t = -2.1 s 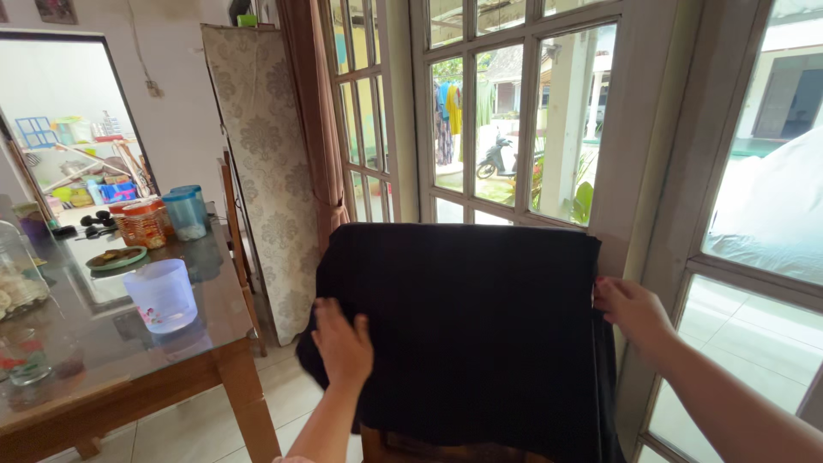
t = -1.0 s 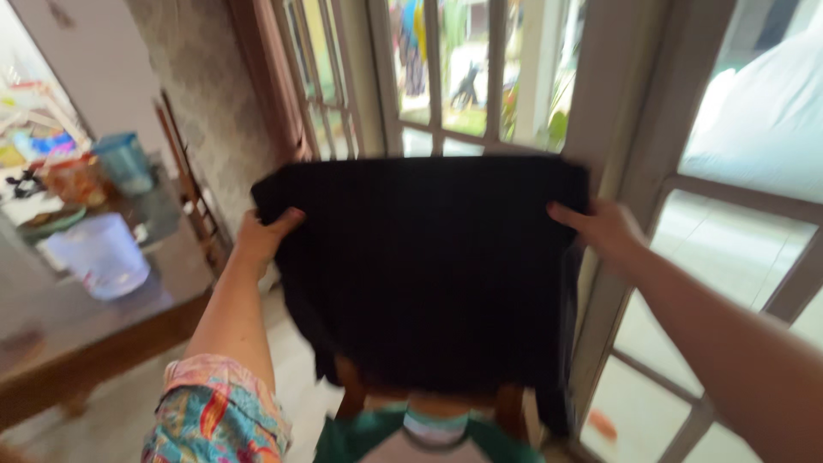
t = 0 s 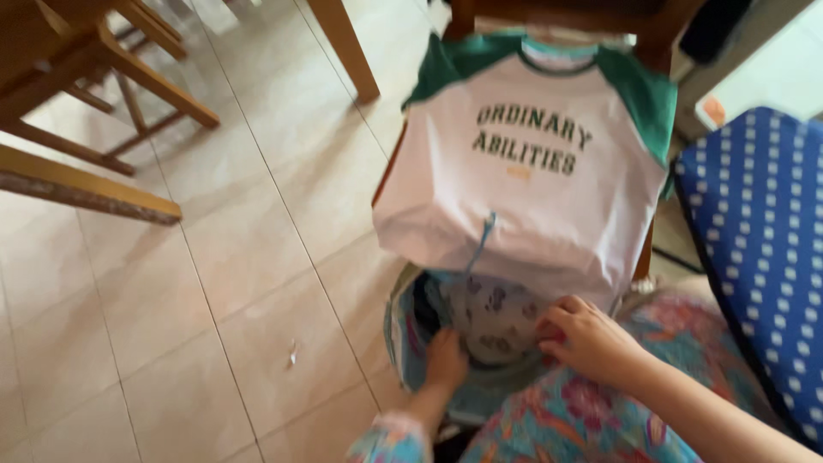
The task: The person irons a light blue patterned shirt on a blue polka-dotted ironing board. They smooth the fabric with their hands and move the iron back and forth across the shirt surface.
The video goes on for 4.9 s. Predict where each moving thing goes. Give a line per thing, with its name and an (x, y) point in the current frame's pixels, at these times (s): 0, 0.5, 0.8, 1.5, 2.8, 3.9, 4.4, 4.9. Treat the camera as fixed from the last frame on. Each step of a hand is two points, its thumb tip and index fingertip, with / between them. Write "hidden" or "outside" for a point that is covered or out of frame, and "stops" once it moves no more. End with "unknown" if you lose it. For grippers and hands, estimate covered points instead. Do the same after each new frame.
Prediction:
light blue patterned shirt: (437, 298) (436, 306) (436, 313) (449, 325) outside outside outside outside
left hand: (462, 347)/(461, 331) (477, 321)/(462, 317) (479, 322)/(464, 319) (467, 324)/(448, 343) outside outside outside outside
right hand: (543, 350)/(541, 329) (554, 349)/(558, 339) (547, 344)/(551, 337) (549, 359)/(552, 349) outside outside outside outside

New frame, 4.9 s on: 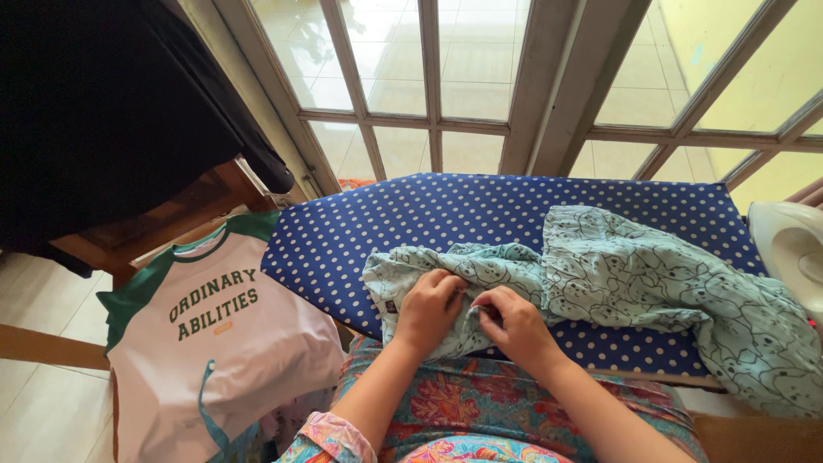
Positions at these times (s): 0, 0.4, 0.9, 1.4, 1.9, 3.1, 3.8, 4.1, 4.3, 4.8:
light blue patterned shirt: (579, 280) (577, 283) (576, 283) (575, 283) (575, 283) (573, 279) (552, 281) (526, 303) (511, 306) (487, 273)
left hand: (461, 294)/(462, 285) (454, 308)/(457, 295) (455, 301)/(459, 295) (464, 306)/(460, 298) (461, 302)/(458, 298) (473, 308)/(470, 299) (368, 263)/(369, 259) (335, 237)/(297, 234) (410, 269)/(360, 262) (476, 157)/(480, 166)
right hand: (481, 312)/(480, 304) (469, 304)/(470, 296) (471, 301)/(470, 295) (472, 305)/(474, 300) (472, 301)/(475, 301) (481, 301)/(476, 307) (723, 246)/(709, 244) (683, 250)/(700, 250) (587, 291)/(640, 256) (568, 317)/(543, 289)

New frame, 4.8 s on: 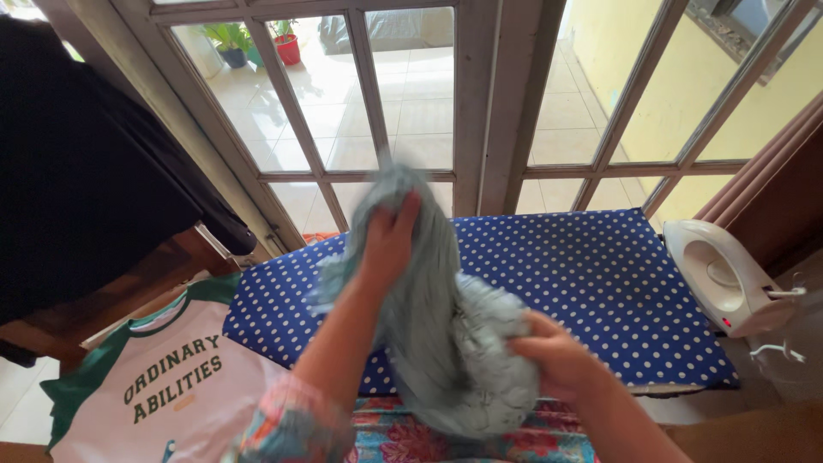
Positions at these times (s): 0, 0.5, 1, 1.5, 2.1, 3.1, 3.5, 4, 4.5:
light blue patterned shirt: (437, 309) (454, 310) (494, 297) (487, 308) (479, 340) (507, 333) (492, 305) (500, 353) (506, 96)
left hand: (415, 203)/(421, 210) (439, 302)/(406, 301) (387, 321)/(381, 317) (504, 422)/(505, 408) (425, 295)/(445, 294) (418, 282)/(432, 291) (507, 350)/(507, 348) (355, 395)/(364, 398) (260, 6)/outside
right hand: (513, 342)/(490, 318) (543, 344)/(525, 346) (652, 314)/(615, 316) (511, 339)/(499, 354) (610, 417)/(581, 402) (625, 295)/(620, 303) (539, 311)/(525, 318) (759, 296)/(751, 299) (733, 87)/(709, 98)

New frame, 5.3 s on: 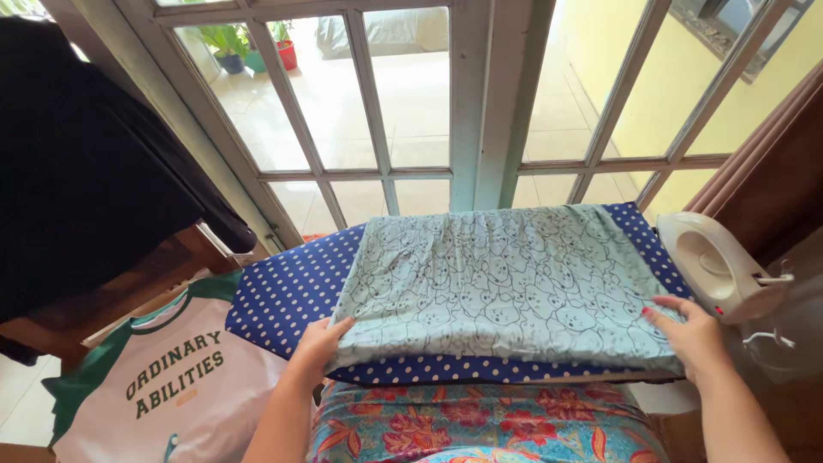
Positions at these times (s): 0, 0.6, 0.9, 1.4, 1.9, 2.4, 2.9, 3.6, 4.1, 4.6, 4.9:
light blue patterned shirt: (495, 286) (496, 204) (499, 253) (485, 282) (496, 274) (487, 156) (483, 269) (474, 272) (469, 280) stops
white electric iron: (711, 265) (711, 265) (711, 265) (711, 265) (711, 265) (711, 265) (711, 265) (711, 265) (711, 265) (720, 244) (597, 240)
left hand: (354, 319)/(359, 325) (309, 211)/(307, 192) (318, 268)/(311, 278) (325, 356)/(322, 334) (312, 335)/(310, 322) (273, 96)/(279, 99) (294, 325)/(311, 316) (378, 333)/(357, 309) (563, 391)/(563, 325) stops
right hand: (647, 309)/(661, 302) (712, 179)/(707, 186) (689, 274)/(700, 278) (657, 357)/(654, 331) (715, 340)/(714, 340) (741, 102)/(728, 100) (694, 322)/(673, 312) (666, 353)/(664, 346) (687, 285)/(708, 279) (718, 232)/(752, 222) (593, 218)/(619, 217)

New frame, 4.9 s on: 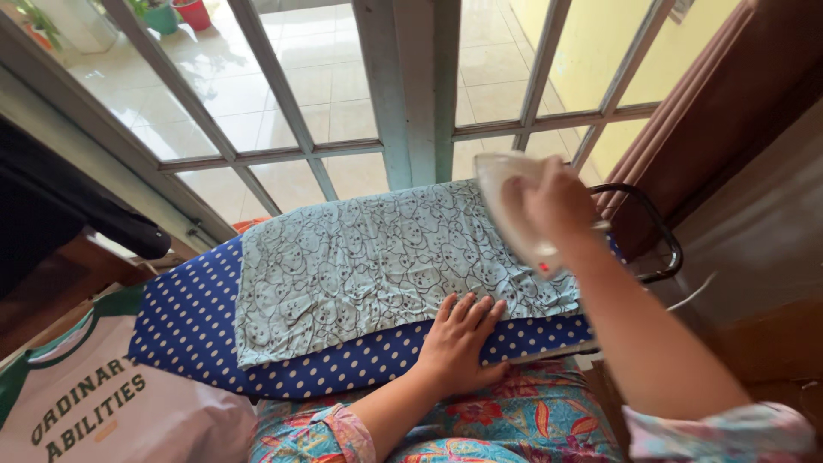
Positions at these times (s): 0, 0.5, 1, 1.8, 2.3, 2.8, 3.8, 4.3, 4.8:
white electric iron: (521, 212) (566, 257) (546, 294) (529, 264) (530, 295) (519, 235) (479, 297) (430, 291) (402, 303)
left hand: (503, 365)/(499, 299) (506, 368)/(497, 299) (313, 305)/(285, 285) (240, 320)/(220, 333) (238, 320)/(221, 333) stops
right hand: (524, 181)/(551, 176) (554, 243)/(574, 217) (529, 301)/(566, 272) (511, 267)/(558, 250) (521, 306)/(550, 274) (495, 226)/(543, 217) (467, 300)/(511, 276) (421, 288)/(463, 267) (392, 299)/(439, 279)

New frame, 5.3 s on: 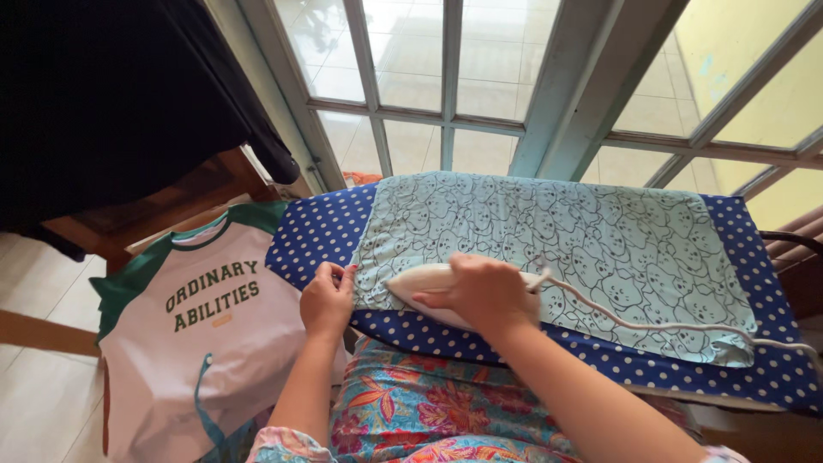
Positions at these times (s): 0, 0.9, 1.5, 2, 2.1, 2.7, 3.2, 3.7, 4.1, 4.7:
white electric iron: (453, 293) (490, 289) (365, 288) (427, 285) (415, 286) (434, 282) (480, 274) (394, 209) (401, 194) (400, 198)
left hand: (353, 266)/(341, 277) (353, 265)/(343, 276) (301, 276)/(294, 276) (304, 301)/(299, 299) (303, 302)/(299, 299) (375, 312)/(364, 296) (394, 321)/(378, 301) (387, 320)/(375, 297) (385, 318)/(375, 298) (384, 321)/(376, 307)
right hand: (413, 300)/(460, 278) (458, 299)/(503, 271) (324, 309)/(362, 274) (394, 302)/(435, 269) (384, 302)/(424, 269) (399, 299)/(440, 267) (447, 288)/(491, 254) (359, 218)/(398, 188) (366, 202)/(408, 178) (361, 205)/(400, 178)

